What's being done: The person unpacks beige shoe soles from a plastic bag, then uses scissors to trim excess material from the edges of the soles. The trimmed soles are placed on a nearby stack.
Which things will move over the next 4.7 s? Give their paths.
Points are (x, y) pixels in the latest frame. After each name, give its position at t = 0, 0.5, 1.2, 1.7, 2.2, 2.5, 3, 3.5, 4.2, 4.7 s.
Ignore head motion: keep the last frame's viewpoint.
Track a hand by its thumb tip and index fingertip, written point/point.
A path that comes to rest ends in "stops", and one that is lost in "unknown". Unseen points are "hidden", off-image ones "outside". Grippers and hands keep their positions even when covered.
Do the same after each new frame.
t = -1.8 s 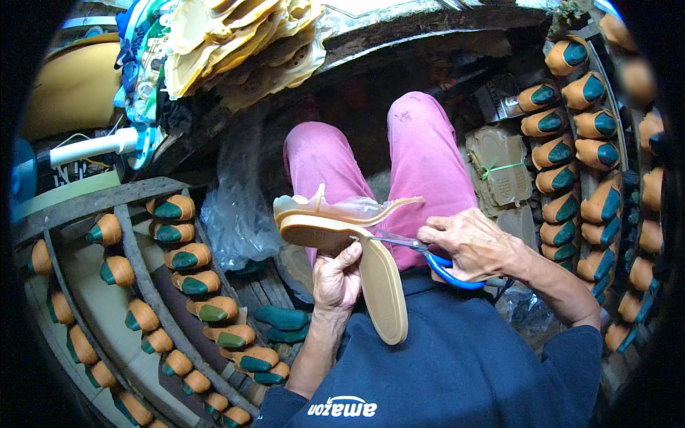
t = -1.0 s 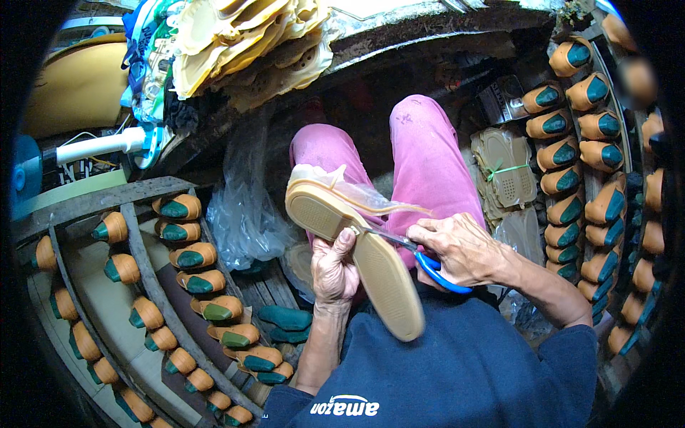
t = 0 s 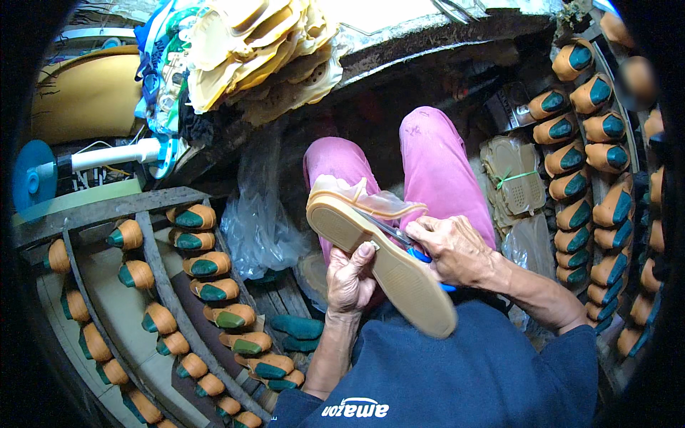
beige shoe sole: (382, 257) (352, 250) (352, 255) (351, 260) (349, 258) (347, 253) (340, 263) (337, 265) (350, 269) (342, 269)
scissors with blue and orange handles: (409, 243) (388, 243) (372, 236) (376, 234) (363, 222) (368, 219) (367, 226) (381, 228) (383, 229) (393, 233)
left hand: (359, 241)/(354, 217) (314, 220)/(325, 205) (321, 232)/(331, 213) (320, 230)/(330, 215) (325, 232)/(333, 213) (323, 224)/(331, 210) (320, 236)/(321, 212) (326, 246)/(326, 218) (343, 250)/(341, 222) (337, 248)/(335, 221)
right hand: (414, 257)/(411, 235) (399, 264)/(396, 239) (376, 252)/(380, 228) (381, 247)/(383, 229) (370, 236)/(372, 214) (367, 235)/(371, 219) (371, 245)/(376, 219) (391, 244)/(390, 222) (390, 250)/(394, 223) (406, 249)/(403, 227)

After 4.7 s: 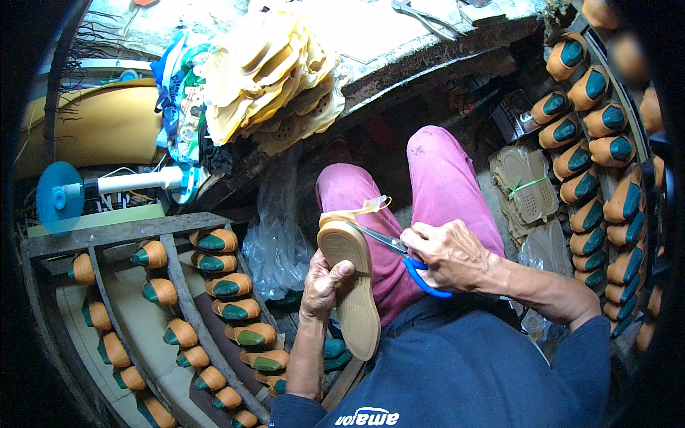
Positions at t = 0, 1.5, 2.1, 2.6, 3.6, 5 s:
beige shoe sole: (354, 285) (363, 308) (361, 309) (369, 312) (382, 315) (337, 256)
scissors with blue and orange handles: (400, 248) (426, 264) (442, 264) (439, 269) (455, 287) (466, 239)
left hand: (349, 265)/(347, 240) (377, 291)/(385, 255) (378, 293)/(383, 256) (391, 301)/(400, 265) (396, 322)/(394, 297) (343, 273)/(328, 241)
right hand: (414, 263)/(409, 243) (434, 280)/(421, 250) (457, 276)/(446, 254) (449, 283)/(436, 256) (467, 298)/(458, 276) (473, 256)/(472, 238)

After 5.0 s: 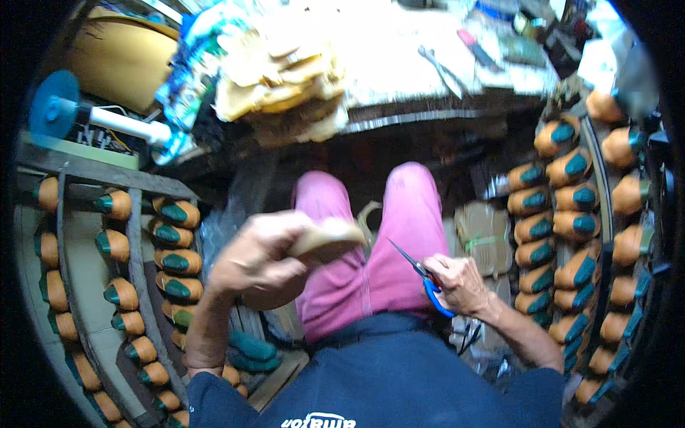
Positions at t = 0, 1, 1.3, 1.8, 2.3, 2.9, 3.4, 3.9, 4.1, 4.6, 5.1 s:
beige shoe sole: (305, 255) (257, 55) (251, 56) (251, 56) (251, 56) hidden hidden hidden hidden hidden hidden
scissors with blue and orange handles: (422, 271) (375, 100) (365, 48) (357, 79) (360, 82) (360, 82) hidden hidden hidden hidden hidden
left hand: (311, 270)/(304, 237) (265, 87)/(253, 68) (272, 92)/(260, 77) (363, 210)/(358, 193) (371, 211)/(370, 198) (361, 268)/(354, 269) (430, 220)/(425, 221) (551, 364)/(546, 360) (548, 396)/(549, 387) (567, 390)/(567, 389) (555, 395)/(554, 396)
right hand: (425, 287)/(428, 271) (376, 123)/(384, 102) (360, 55)/(375, 50) (362, 80)/(365, 79) (439, 143)/(442, 145) (453, 426)/outside (438, 413)/(432, 411) outside/(409, 419) (392, 424)/(397, 417) (437, 363)/(432, 355) (452, 345)/(444, 344)

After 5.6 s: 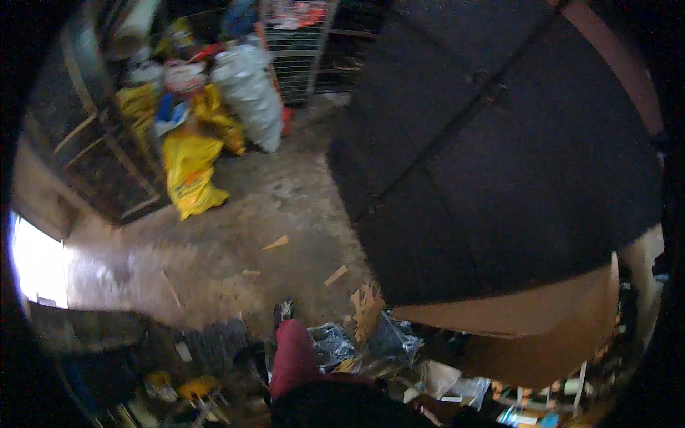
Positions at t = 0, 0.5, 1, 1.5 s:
left hand: (256, 355)/(249, 349) (276, 223)/(271, 221) (471, 69)/(468, 67) (450, 48)/(450, 43)
right hand: (386, 366)/(389, 366) (446, 197)/(456, 191) (481, 90)/(486, 90) (457, 87)/(468, 82)

